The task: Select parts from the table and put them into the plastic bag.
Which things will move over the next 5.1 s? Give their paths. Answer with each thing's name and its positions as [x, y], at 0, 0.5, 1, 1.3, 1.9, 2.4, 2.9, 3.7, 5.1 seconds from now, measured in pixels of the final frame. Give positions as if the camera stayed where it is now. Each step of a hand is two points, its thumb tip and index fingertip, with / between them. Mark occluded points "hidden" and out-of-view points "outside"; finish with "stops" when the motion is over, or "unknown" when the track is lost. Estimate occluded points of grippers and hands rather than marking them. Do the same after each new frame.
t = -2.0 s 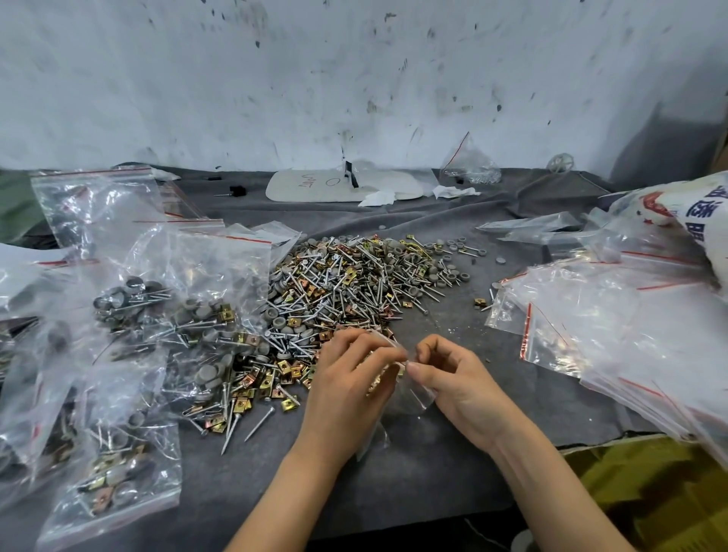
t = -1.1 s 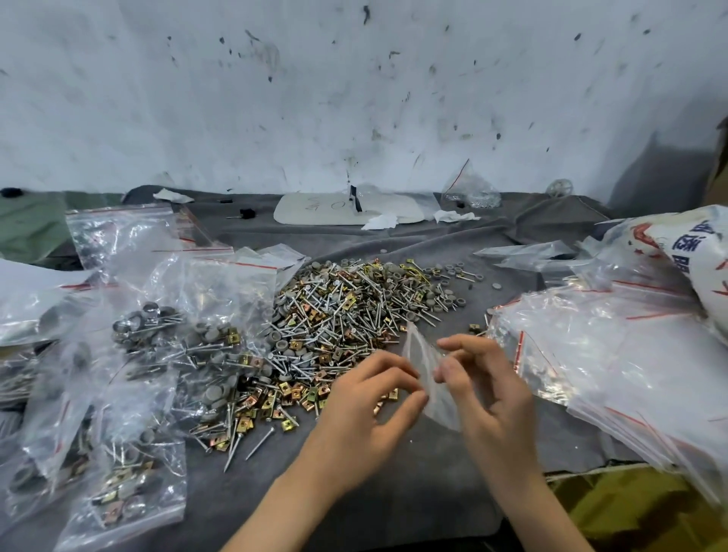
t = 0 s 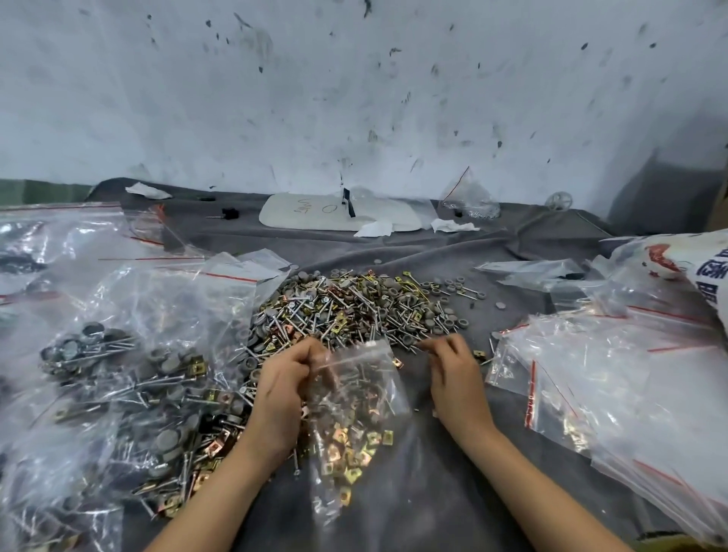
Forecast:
clear zip bag: [362, 421] [377, 438] [367, 416] [350, 401] [381, 401] [379, 392] [359, 382] [370, 394] [365, 383]
left hand: [312, 361]/[318, 381] [335, 364]/[342, 374] [317, 344]/[323, 359] [300, 345]/[307, 363] [331, 361]/[337, 369] [328, 352]/[336, 361] [306, 346]/[315, 354] [317, 351]/[327, 361] [314, 344]/[325, 351]
right hand: [437, 359]/[421, 341] [375, 324]/[348, 299] [329, 319]/[333, 315] [381, 374]/[386, 361] [387, 287]/[387, 285] [356, 303]/[346, 284] [365, 379]/[366, 382] [354, 317]/[335, 306] [374, 277]/[367, 267]

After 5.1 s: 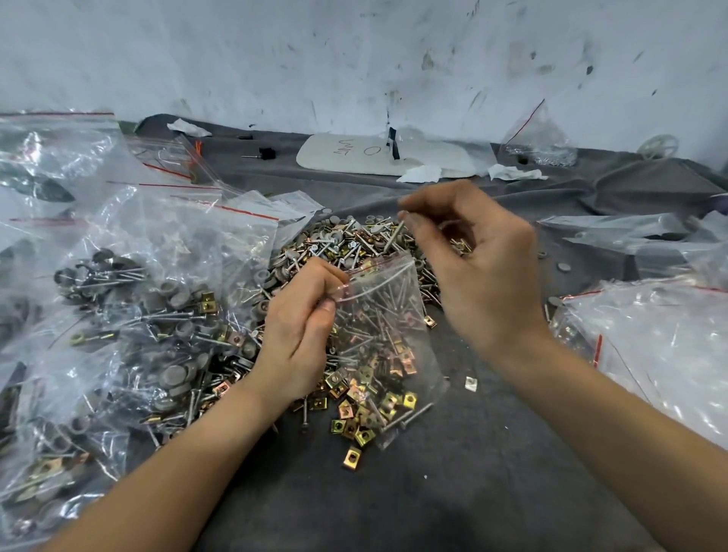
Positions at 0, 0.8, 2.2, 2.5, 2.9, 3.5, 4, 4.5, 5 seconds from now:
clear zip bag: [387, 345] [366, 339] [376, 340] [368, 345] [372, 343] [376, 347] [384, 358] [380, 342] [371, 337]
left hand: [329, 293]/[343, 303] [316, 289]/[331, 294] [315, 296]/[331, 307] [315, 296]/[331, 305] [314, 293]/[330, 303] [320, 292]/[334, 305] [327, 302]/[341, 314] [322, 298]/[334, 302] [314, 287]/[328, 287]
right hand: [406, 214]/[398, 201] [370, 340]/[370, 342] [393, 325]/[391, 327] [375, 344]/[374, 345] [386, 329]/[384, 322] [416, 285]/[403, 291] [393, 248]/[384, 239] [424, 250]/[405, 247] [412, 353]/[406, 343]

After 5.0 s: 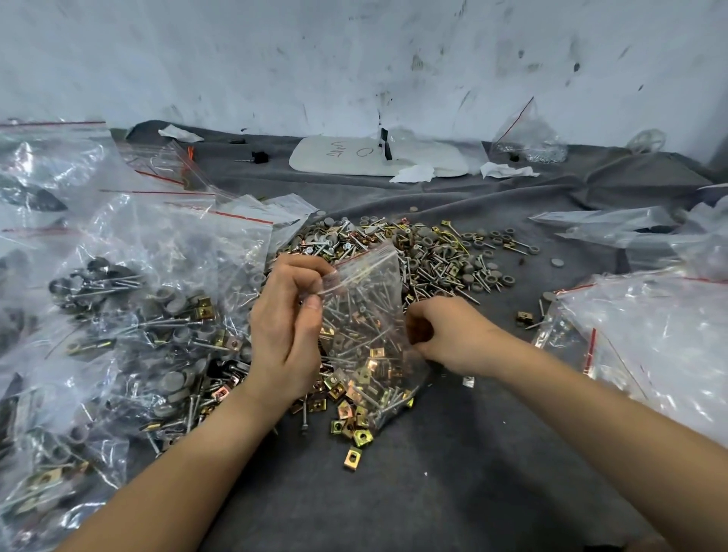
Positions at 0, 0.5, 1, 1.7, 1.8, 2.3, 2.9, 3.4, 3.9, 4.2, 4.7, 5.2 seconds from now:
clear zip bag: [370, 336] [381, 341] [391, 348] [385, 344] [384, 345] [390, 349] [361, 331] [361, 333] [363, 333] [364, 333] [366, 335] [381, 354]
brass square clip nut: hidden hidden hidden hidden hidden hidden hidden hidden hidden hidden [417, 287] [366, 267]
left hand: [311, 288]/[325, 287] [329, 287]/[343, 290] [350, 292]/[361, 300] [339, 288]/[349, 294] [339, 290]/[350, 294] [340, 292]/[354, 295] [308, 273]/[322, 264] [307, 272]/[320, 256] [310, 271]/[325, 263] [311, 271]/[324, 262] [313, 272]/[327, 260] [345, 288]/[361, 289]
right hand: [411, 351]/[405, 341] [434, 274]/[430, 265] [408, 240]/[391, 239] [419, 328]/[409, 332] [428, 298]/[416, 292] [391, 256]/[383, 248] [386, 376]/[398, 366] [398, 368]/[402, 362] [420, 351]/[406, 345] [409, 340]/[408, 331] [419, 287]/[414, 286] [367, 266]/[372, 254]

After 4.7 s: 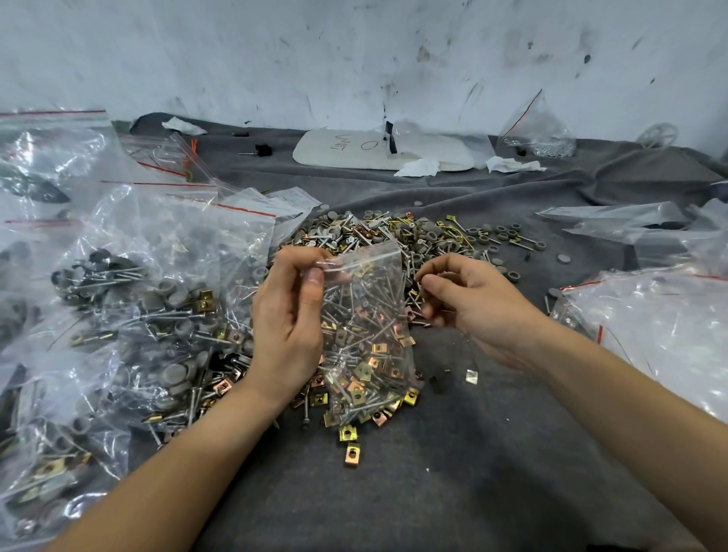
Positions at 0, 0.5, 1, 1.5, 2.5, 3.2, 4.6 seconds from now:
clear zip bag: [366, 330] [381, 349] [370, 333] [371, 338] [378, 338] [380, 345] [382, 353]
brass square clip nut: [419, 282] [367, 261] hidden hidden hidden hidden hidden
left hand: [314, 267]/[328, 254] [346, 282]/[362, 283] [319, 271]/[333, 265] [320, 273]/[337, 266] [326, 276]/[346, 274] [338, 277]/[353, 280] [342, 281]/[358, 283]
right hand: [421, 283]/[416, 281] [368, 260]/[373, 248] [408, 381]/[417, 367] [411, 385]/[410, 377] [408, 336]/[407, 327] [395, 247]/[395, 233] [387, 263]/[382, 254]

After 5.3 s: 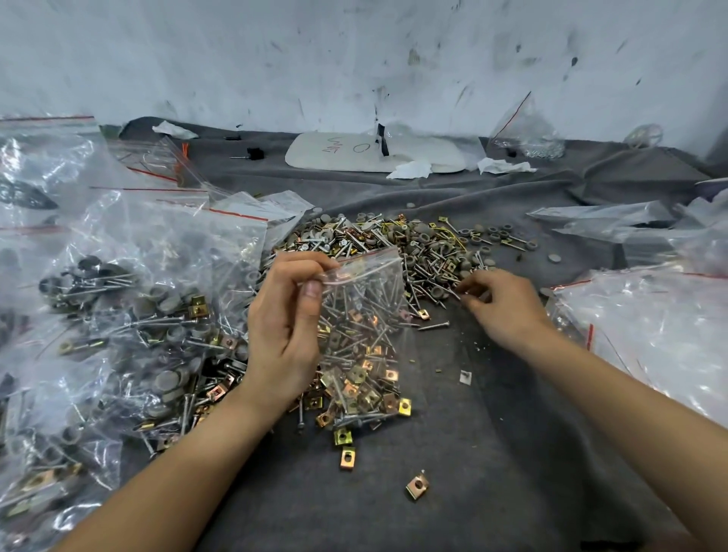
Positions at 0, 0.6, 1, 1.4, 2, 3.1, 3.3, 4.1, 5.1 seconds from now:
clear zip bag: [366, 339] [368, 341] [367, 341] [376, 357] [380, 353] [380, 354] [380, 353] [376, 346] [376, 363]
gray plastic cap: hidden hidden [446, 306] [368, 260] hidden hidden hidden hidden hidden
left hand: [314, 277]/[330, 270] [319, 277]/[335, 272] [318, 278]/[335, 271] [349, 293]/[362, 292] [343, 287]/[356, 288] [342, 288]/[354, 290] [341, 285]/[357, 285] [323, 283]/[342, 279] [352, 297]/[364, 298]
right hand: [462, 297]/[454, 289] [446, 306]/[448, 297] [444, 310]/[440, 297] [366, 264]/[367, 248] [456, 298]/[443, 291] [433, 285]/[437, 281] [408, 238]/[410, 240] [496, 292]/[483, 264] [374, 268]/[376, 257]

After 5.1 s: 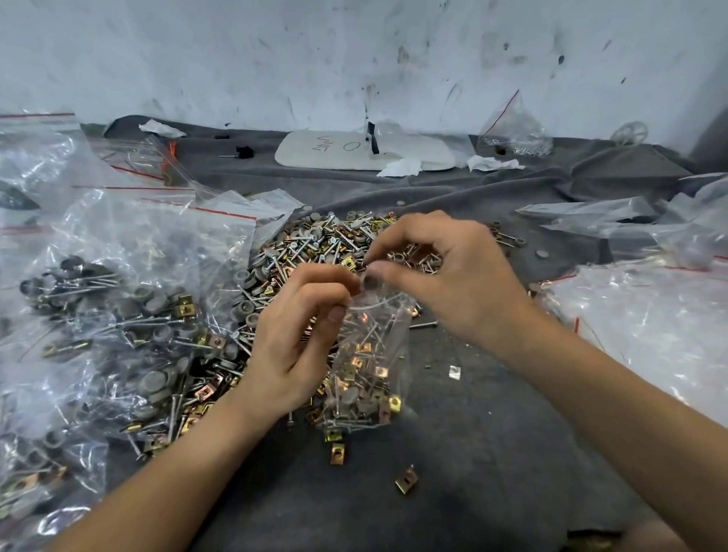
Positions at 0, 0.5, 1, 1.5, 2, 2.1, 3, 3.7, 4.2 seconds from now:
clear zip bag: [366, 359] [370, 347] [368, 346] [367, 351] [369, 344] [366, 343] [367, 344] [368, 357] [368, 346]
left hand: [342, 293]/[354, 294] [331, 285]/[345, 284] [331, 281]/[344, 281] [330, 282]/[345, 279] [326, 278]/[340, 277] [324, 278]/[339, 277] [322, 279]/[336, 276] [329, 282]/[344, 280] [327, 280]/[344, 283]
right hand: [364, 264]/[365, 254] [432, 285]/[427, 288] [441, 279]/[437, 276] [373, 251]/[357, 260] [405, 293]/[394, 280] [401, 291]/[388, 280] [424, 267]/[409, 266] [367, 258]/[357, 280] [432, 227]/[415, 246]

